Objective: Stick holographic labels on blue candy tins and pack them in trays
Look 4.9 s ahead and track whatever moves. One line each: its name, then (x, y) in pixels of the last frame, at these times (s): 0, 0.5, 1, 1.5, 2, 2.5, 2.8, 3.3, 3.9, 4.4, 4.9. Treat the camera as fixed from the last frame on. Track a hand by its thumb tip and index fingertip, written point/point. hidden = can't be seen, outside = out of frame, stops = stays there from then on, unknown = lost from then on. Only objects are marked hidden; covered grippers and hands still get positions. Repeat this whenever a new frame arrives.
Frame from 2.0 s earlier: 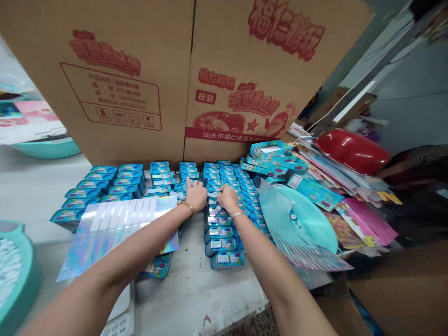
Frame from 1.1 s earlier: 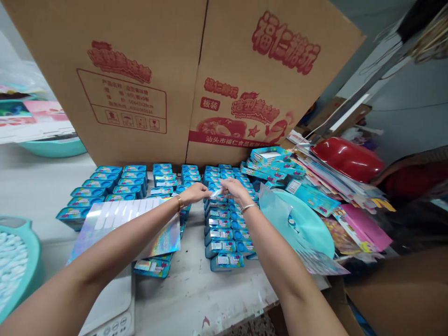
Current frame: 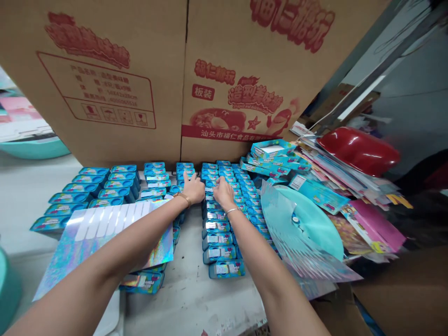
holographic label sheet: (111, 243) (111, 243) (113, 245) (107, 249) (107, 250) (106, 249) (106, 249) (103, 250) (102, 250) (101, 251) (98, 253)
left hand: (202, 189)/(203, 190) (200, 190)/(204, 190) (131, 211)/(135, 196) (134, 214)/(140, 207) stops
right hand: (218, 187)/(216, 183) (224, 189)/(219, 183) (146, 208)/(144, 202) (149, 215)/(148, 208) (152, 222)/(149, 214) (152, 219)/(149, 215) (154, 224)/(149, 215) (152, 220)/(149, 216) (154, 227)/(151, 220) (152, 225)/(151, 219) (150, 231)/(150, 226)

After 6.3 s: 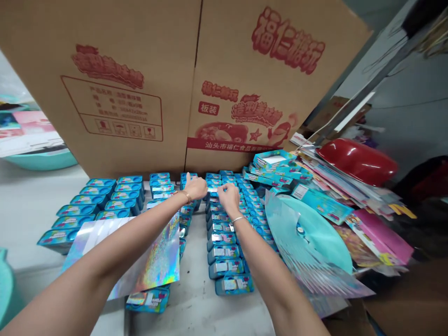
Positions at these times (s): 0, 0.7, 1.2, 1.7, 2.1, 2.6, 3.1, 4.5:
holographic label sheet: (122, 254) (122, 254) (122, 254) (122, 254) (115, 263) (113, 266) (114, 262) (118, 255)
holographic label: hidden hidden hidden hidden hidden hidden (158, 224) (215, 334)
left hand: (206, 189)/(205, 194) (206, 191)/(206, 192) (209, 192)/(207, 193) (200, 183)/(203, 184) (149, 224)/(153, 212) (150, 228)/(154, 219) (151, 226)/(155, 219) outside
right hand: (221, 187)/(219, 192) (223, 190)/(220, 194) (222, 192)/(221, 191) (236, 190)/(232, 184) (168, 216)/(165, 209) (163, 227)/(162, 222) (163, 225)/(163, 224) (243, 304)/(248, 286)

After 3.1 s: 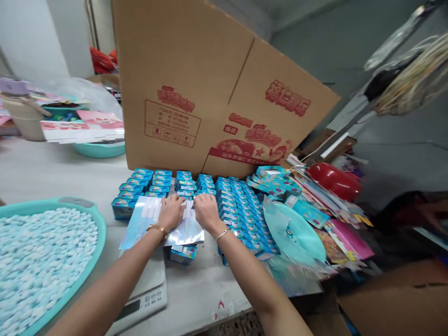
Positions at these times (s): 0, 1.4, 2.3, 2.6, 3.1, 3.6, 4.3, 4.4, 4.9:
holographic label: (190, 203) (233, 265) (226, 274) (248, 268) (253, 258) (255, 267) (259, 282) (260, 290) (273, 319)
blue candy tin: hidden (238, 255) (216, 247) stops
blue candy tin: hidden (236, 243) (223, 236) stops
row of blue candy tins: hidden (264, 234) (264, 234) (252, 238) (249, 234) (248, 236) (248, 251) (249, 257) (252, 266)
left hand: (185, 204)/(186, 201) (234, 265)/(233, 273) (232, 272)/(231, 274) (255, 269)/(256, 270) (258, 260)/(258, 262) unknown
right hand: (196, 203)/(195, 204) (246, 266)/(250, 258) (248, 252)/(248, 243) (245, 219)/(245, 216) (243, 210)/(246, 208) (242, 207)/(245, 209) (240, 210)/(240, 216) (241, 215)/(240, 220) (253, 221)/(250, 224)

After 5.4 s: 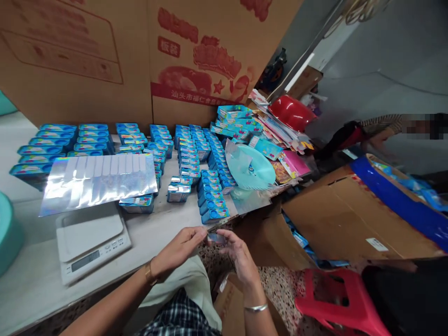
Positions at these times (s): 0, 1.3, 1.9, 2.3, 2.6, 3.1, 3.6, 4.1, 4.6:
holographic label sheet: (101, 181) (101, 181) (101, 181) (101, 181) (113, 181) (109, 184) (107, 183) (106, 183) (102, 183)
holographic label: (216, 238) (213, 212) (215, 214) hidden hidden hidden hidden hidden hidden
left hand: (208, 231)/(210, 247) (206, 211)/(205, 197) (208, 213)/(202, 202) (123, 204)/(119, 190) (89, 174)/(75, 159) (136, 164)/(140, 156) stops
right hand: (238, 240)/(219, 233) (223, 210)/(220, 216) (224, 211)/(227, 211) (191, 198)/(194, 188) (147, 162)/(149, 151) (145, 158)/(146, 158) (147, 159)/(149, 161) (145, 158)/(144, 158) (147, 157)/(148, 160)

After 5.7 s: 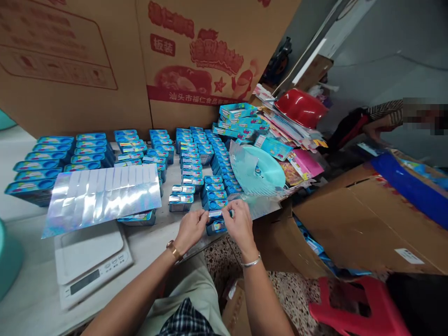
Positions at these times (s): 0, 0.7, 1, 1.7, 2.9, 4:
holographic label sheet: (105, 196) (105, 196) (105, 196) (111, 213) (124, 220) (116, 212)
holographic label: hidden hidden hidden hidden (38, 222) (195, 216)
left hand: (208, 211)/(208, 225) (211, 212)/(210, 226) (183, 228)/(186, 233) (61, 253)/(77, 227) (50, 224)/(74, 204) (162, 219)/(167, 197)
right hand: (226, 208)/(226, 214) (225, 211)/(225, 208) (223, 207)/(226, 196) (46, 198)/(38, 192) (68, 225)/(36, 216) (204, 212)/(207, 216)

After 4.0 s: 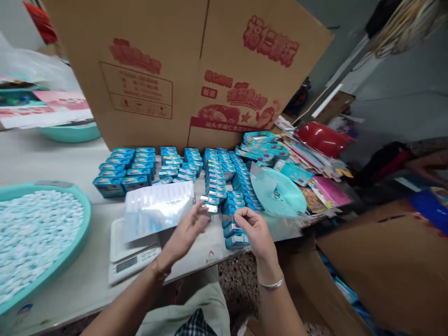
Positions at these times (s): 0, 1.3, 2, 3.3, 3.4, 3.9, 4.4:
holographic label sheet: (158, 208) (158, 208) (166, 208) (250, 164) stops
white digital scale: (134, 252) (134, 252) (134, 252) (134, 252) (134, 252) (133, 242) (129, 250)
holographic label: (228, 217) (236, 216) (239, 218) stops
left hand: (205, 214)/(204, 200) (230, 214)/(228, 225) (137, 223)/(115, 214) (58, 318)/(50, 307) (20, 335)/(27, 319) (120, 258)/(115, 250) (107, 266)/(98, 256)
right hand: (235, 215)/(236, 219) (244, 214)/(244, 212) (186, 203)/(195, 188) (184, 242)/(187, 229) (160, 266)/(163, 247) (144, 255)/(153, 231) (152, 256)/(152, 241)

